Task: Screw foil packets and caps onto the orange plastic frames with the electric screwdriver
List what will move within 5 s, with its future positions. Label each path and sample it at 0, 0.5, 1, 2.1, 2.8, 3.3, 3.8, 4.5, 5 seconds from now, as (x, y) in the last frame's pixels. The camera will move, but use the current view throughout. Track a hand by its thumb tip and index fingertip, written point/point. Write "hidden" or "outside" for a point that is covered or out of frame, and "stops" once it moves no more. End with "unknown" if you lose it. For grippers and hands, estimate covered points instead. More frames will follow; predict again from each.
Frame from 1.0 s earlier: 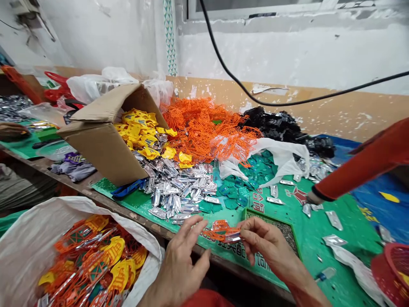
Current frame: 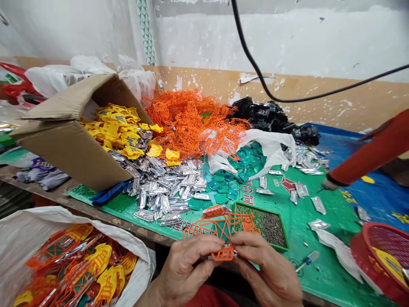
orange plastic frame: (220, 229) (224, 231) (224, 232) (221, 231) (218, 236) (207, 262) (213, 245) (207, 241) (216, 237)
silver foil piece: (224, 249) (226, 252) (225, 255) (217, 251) (220, 257) (211, 240) (213, 234) (204, 226) (214, 227)
orange electric screwdriver: (376, 152) (376, 152) (376, 152) (376, 152) (376, 152) (376, 152) outside (342, 172) (314, 181)
left hand: (214, 256)/(230, 253) (217, 262)/(233, 257) (219, 259)/(233, 259) (206, 261)/(217, 259) (209, 257)/(215, 266) (217, 249)/(214, 258) (219, 243)/(222, 249) (209, 229)/(210, 225) (223, 233)/(225, 232)
right hand: (237, 260)/(232, 257) (240, 266)/(233, 262) (240, 264)/(234, 260) (235, 262)/(226, 246) (225, 259)/(217, 257) (225, 235)/(226, 224) (356, 151)/(379, 146) (280, 177)/(287, 161) (267, 185)/(273, 180)

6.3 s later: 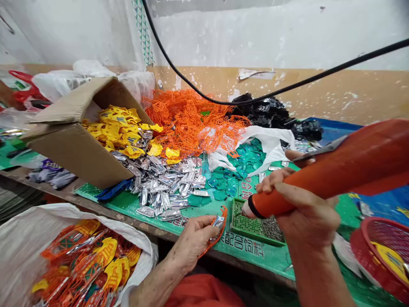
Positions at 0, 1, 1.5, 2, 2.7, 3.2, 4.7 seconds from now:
orange plastic frame: (217, 233) (216, 237) (215, 241) (212, 231) (216, 229) (218, 227) (215, 243)
silver foil piece: (217, 223) (217, 224) (218, 225) (209, 219) (212, 217) (215, 218) (221, 234)
orange electric screwdriver: (336, 171) (301, 176) (293, 186) (298, 179) (296, 181) (293, 182) (308, 190)
left hand: (226, 231)/(231, 231) (226, 230)/(227, 237) (228, 232)/(230, 236) (217, 221)/(215, 229) (221, 220)/(218, 226) (220, 218)/(220, 226) (230, 228)/(223, 238)
right hand: (276, 182)/(289, 157) (241, 192)/(253, 163) (233, 200)/(242, 174) (259, 183)/(272, 174) (257, 186)/(262, 187) (257, 186)/(263, 183) (246, 207)/(254, 173)

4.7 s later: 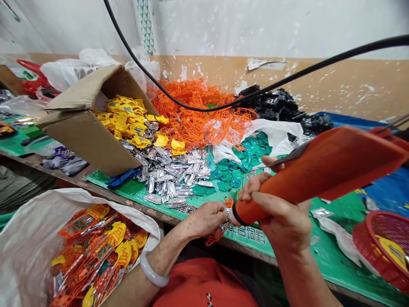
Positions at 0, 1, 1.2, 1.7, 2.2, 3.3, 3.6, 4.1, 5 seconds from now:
orange plastic frame: (219, 229) (219, 232) (217, 232) (219, 227) (214, 204) (193, 195) (191, 190) (206, 192) (191, 198)
silver foil piece: (226, 220) hidden hidden (225, 215) (210, 198) hidden hidden hidden (183, 196)
orange electric screwdriver: (320, 172) (311, 186) (307, 186) (314, 199) (325, 146) (309, 172) (305, 179) stops
yellow plastic cap: (178, 145) (178, 145) (178, 145) (178, 145) (178, 145) (174, 145) (175, 146) (176, 148) (205, 178)
left hand: (235, 215)/(227, 224) (231, 216)/(222, 231) (229, 215)/(222, 228) (232, 213)/(227, 223) (210, 199)/(212, 201) (188, 208)/(190, 191) (193, 204)/(196, 200) (206, 213)/(210, 197) (189, 182)/(189, 178)
right hand: (253, 192)/(262, 161) (236, 203)/(247, 177) (232, 202)/(242, 181) (248, 203)/(264, 174) (285, 148)/(303, 147) (174, 148)/(175, 143) (170, 148)/(173, 143) (175, 148)/(178, 145) (195, 164)/(203, 170)

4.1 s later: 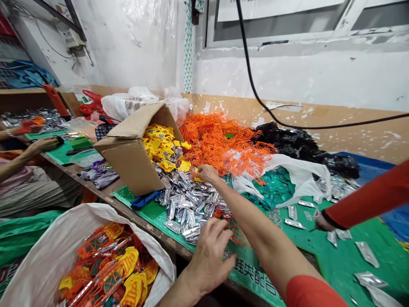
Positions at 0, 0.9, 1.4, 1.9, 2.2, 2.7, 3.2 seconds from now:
orange plastic frame: (231, 229) (219, 235) (231, 276) (225, 241) (222, 231) (233, 244) (220, 238)
yellow plastic cap: (197, 174) (237, 215) (233, 232) (229, 221) (238, 229) (250, 241) (254, 247)
left hand: (231, 255)/(236, 236) (219, 217)/(217, 211) (242, 255)/(246, 235) (238, 249)/(237, 228) (226, 245)/(238, 228) (229, 254)/(239, 225) (228, 263)/(253, 241)
right hand: (197, 174)/(200, 171) (227, 198)/(233, 206) (232, 213)/(233, 228) (229, 227)/(226, 206) (233, 232)/(234, 206) (244, 255)/(247, 220) (249, 269)/(251, 226)

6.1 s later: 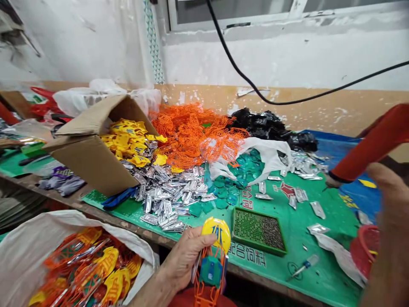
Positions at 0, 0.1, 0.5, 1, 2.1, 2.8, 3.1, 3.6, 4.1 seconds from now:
orange plastic frame: (210, 273) (211, 272) (214, 274) (216, 276) stops
orange electric screwdriver: (371, 147) (377, 144) (310, 139) (286, 176) (288, 179) (285, 185) (282, 185) (288, 188) (290, 196)
yellow plastic cap: (217, 233) (216, 232) (219, 236) (223, 241) stops
left hand: (220, 235)/(221, 243) (220, 235)/(221, 243) (223, 240)/(223, 244) (230, 242)/(230, 248) (232, 241)/(230, 248) (231, 240)/(232, 246) (231, 240)/(231, 247) (233, 240)/(234, 247) (232, 244)/(230, 251)

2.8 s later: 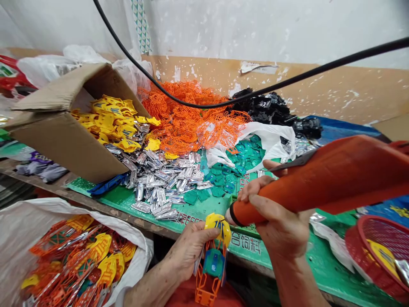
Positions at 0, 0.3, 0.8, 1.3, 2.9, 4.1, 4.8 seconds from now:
orange electric screwdriver: (323, 181) (313, 181) (323, 185) (316, 194) (307, 189) hidden hidden
right hand: (253, 192)/(266, 165) (248, 192)/(261, 168) (250, 194)/(263, 171) (244, 201)/(253, 184) (260, 189)/(269, 187) (266, 208)/(283, 179) (272, 207)/(282, 180)

